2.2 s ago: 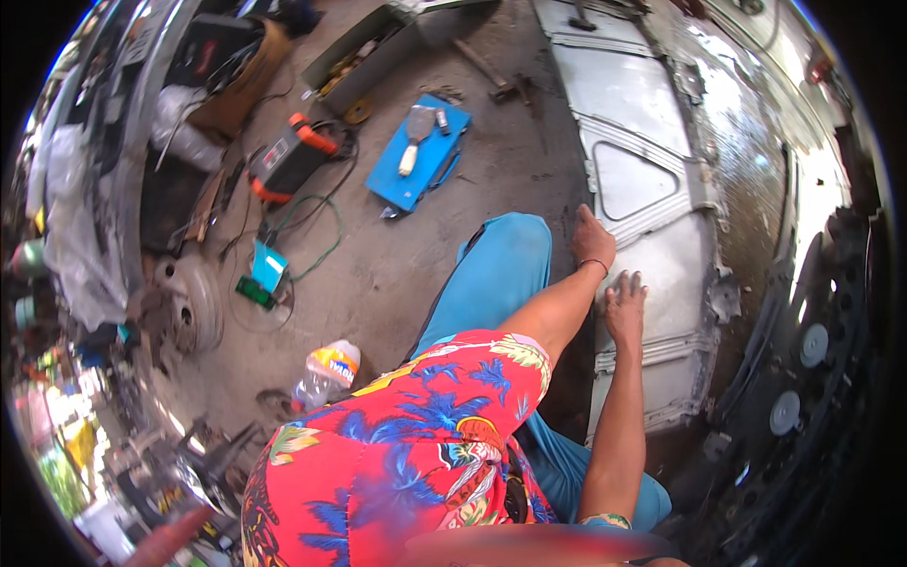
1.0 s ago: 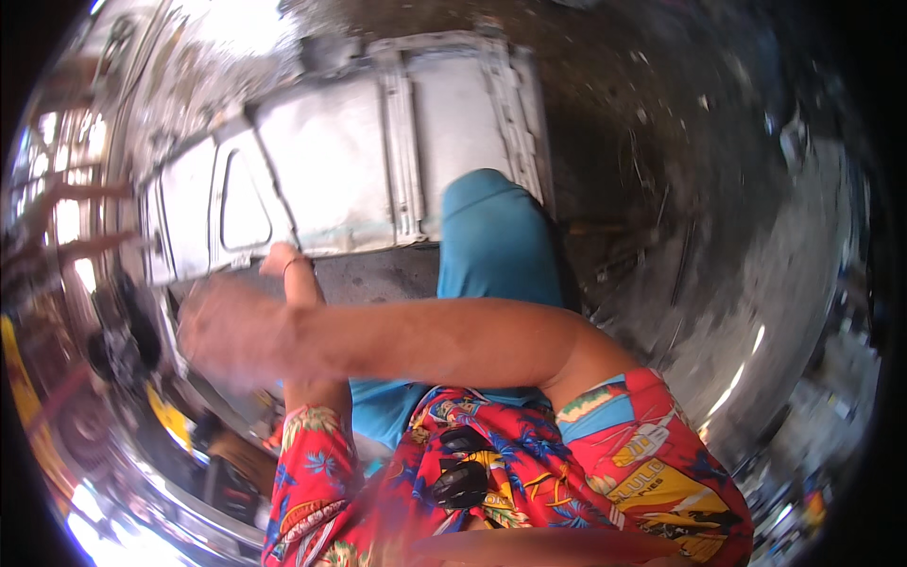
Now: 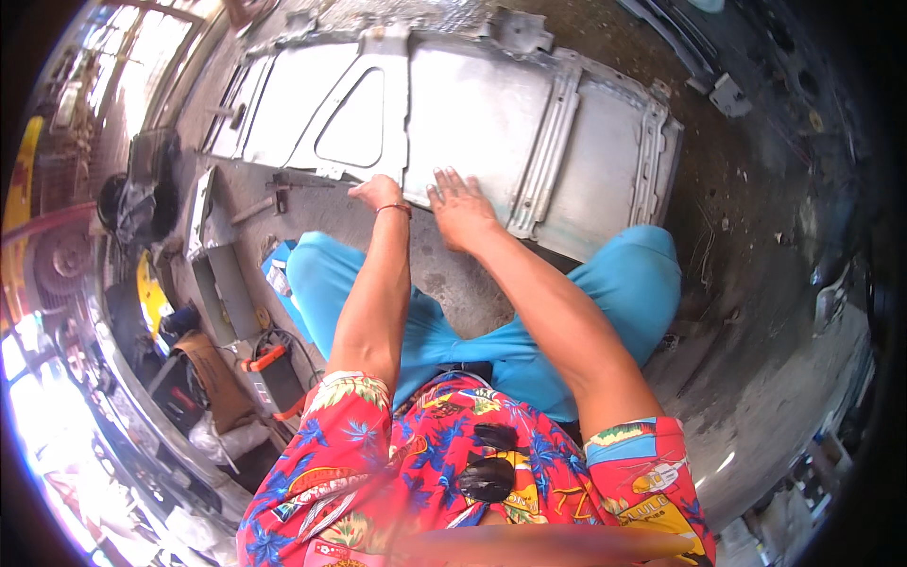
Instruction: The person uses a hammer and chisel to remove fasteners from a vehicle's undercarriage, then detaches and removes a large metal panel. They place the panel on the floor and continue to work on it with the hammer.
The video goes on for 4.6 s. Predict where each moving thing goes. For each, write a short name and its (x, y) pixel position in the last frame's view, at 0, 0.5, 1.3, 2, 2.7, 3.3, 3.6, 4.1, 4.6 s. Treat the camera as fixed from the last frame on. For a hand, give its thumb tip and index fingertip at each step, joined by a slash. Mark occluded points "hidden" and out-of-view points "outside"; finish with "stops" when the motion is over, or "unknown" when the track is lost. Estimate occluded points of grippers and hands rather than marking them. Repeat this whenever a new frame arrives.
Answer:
wooden-handled pick hammer: (258, 208) (258, 208) (262, 204) (250, 168) (464, 152) (565, 148) (562, 156) (524, 125) (502, 114)
left hand: (374, 178)/(361, 183) (271, 212)/(263, 204) (263, 202)/(246, 198) (206, 156)/(198, 125) (387, 121)/(397, 118) (486, 188)/(467, 152) (479, 195)/(463, 158) unknown
right hand: (452, 225)/(433, 186) (465, 230)/(443, 183) (473, 228)/(441, 186) (444, 219)/(445, 163) (468, 190)/(473, 193) (550, 174)/(555, 180) (544, 189)/(554, 187) (522, 173)/(538, 165) (515, 157)/(531, 145)

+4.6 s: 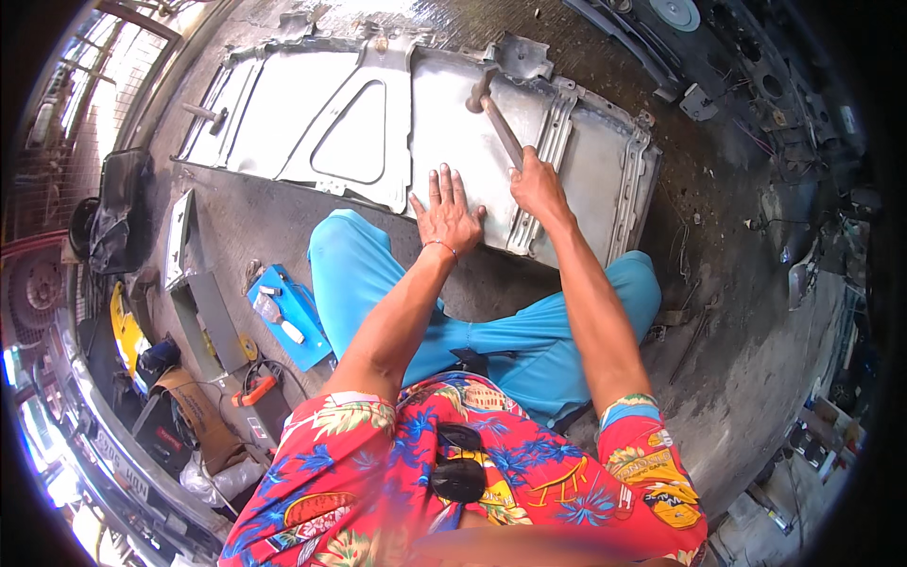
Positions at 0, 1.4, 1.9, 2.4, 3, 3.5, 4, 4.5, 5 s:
wooden-handled pick hammer: (502, 130) (546, 160) (546, 168) (524, 162) (517, 154) (526, 146) (545, 142) (791, 358) (726, 454)
left hand: (479, 207)/(451, 173) (496, 217)/(467, 170) (494, 221)/(468, 174) (484, 220)/(455, 171) (479, 216)/(449, 168) (479, 215)/(453, 166) (486, 218)/(462, 169) (489, 212)/(477, 164) (478, 202)/(474, 162)
right hand: (515, 171)/(528, 160) (555, 188)/(560, 183) (549, 198)/(552, 173) (545, 202)/(546, 190) (531, 200)/(533, 186) (537, 187)/(543, 177) (544, 193)/(558, 185) (745, 398)/(771, 382) (699, 465)/(708, 460)

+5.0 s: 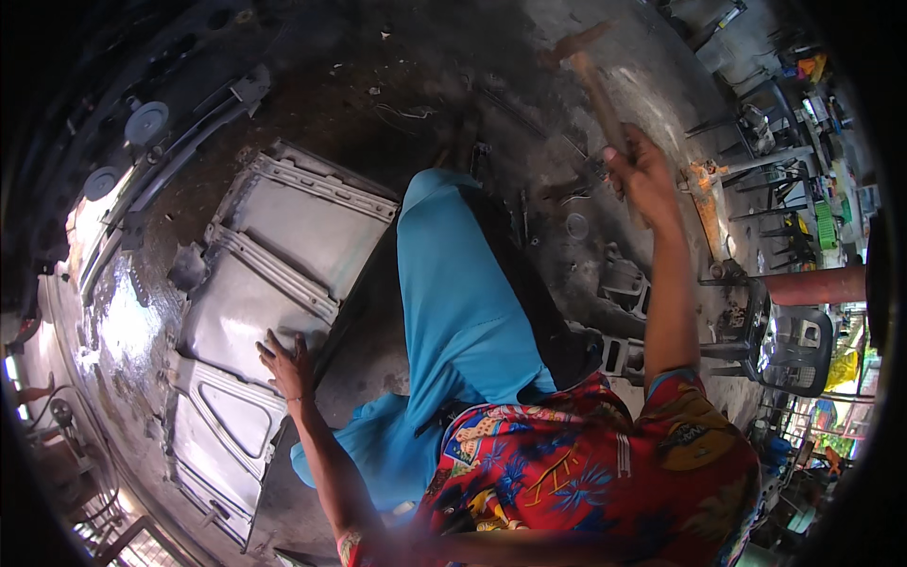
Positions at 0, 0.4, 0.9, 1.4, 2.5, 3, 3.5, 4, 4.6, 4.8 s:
wooden-handled pick hammer: (601, 106) (581, 140) (582, 161) (593, 156) (588, 155) (579, 150) (584, 158) outside outside outside
ball-peen hammer with yellow and black grip: (445, 153) (445, 153) (445, 153) (430, 165) (373, 126) outside outside outside stops
left hand: (299, 337)/(268, 331) (240, 347)/(221, 344) (307, 191)/(306, 176) (413, 181)/(423, 178) (386, 146)/(385, 150) outside outside outside outside outside
right hand: (604, 148)/(606, 131) (593, 155)/(591, 143) (599, 171)/(597, 169) (597, 161)/(589, 158) (595, 150)/(592, 151) (593, 152)/(590, 153) (595, 164)/(593, 162) (508, 11)/(494, 13) outside outside

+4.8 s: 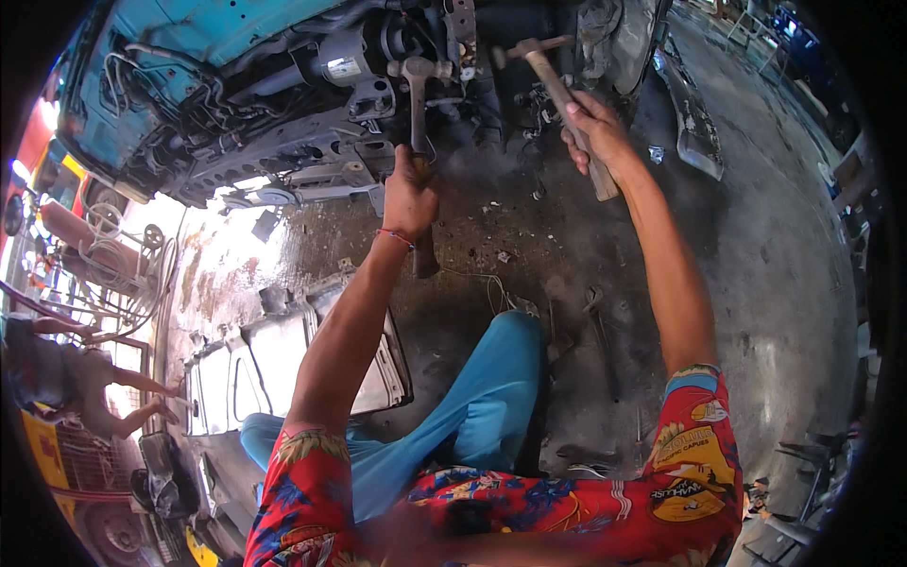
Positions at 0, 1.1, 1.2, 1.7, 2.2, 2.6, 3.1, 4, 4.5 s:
wooden-handled pick hammer: (563, 102) (581, 79) (540, 93) (579, 85) (580, 90) (551, 96) (572, 109) (343, 238) (317, 193)
ball-peen hammer with yellow and black grip: (419, 156) (426, 155) (425, 151) (433, 151) (433, 147) (429, 150) (433, 148) (340, 176) (338, 164)
left hand: (434, 176)/(419, 162) (444, 159)/(436, 145) (444, 152)/(435, 139) (452, 158)/(439, 145) (447, 154)/(441, 137) (444, 157)/(435, 142) (452, 156)/(440, 144) (355, 169)/(337, 157) (358, 169)/(342, 147)
right hand: (562, 111)/(559, 112) (561, 94)/(566, 89) (547, 118)/(545, 105) (572, 97)/(578, 97) (574, 111)/(574, 104) (552, 121)/(553, 109) (563, 127)/(570, 115) (381, 267)/(379, 224) (350, 220)/(363, 198)

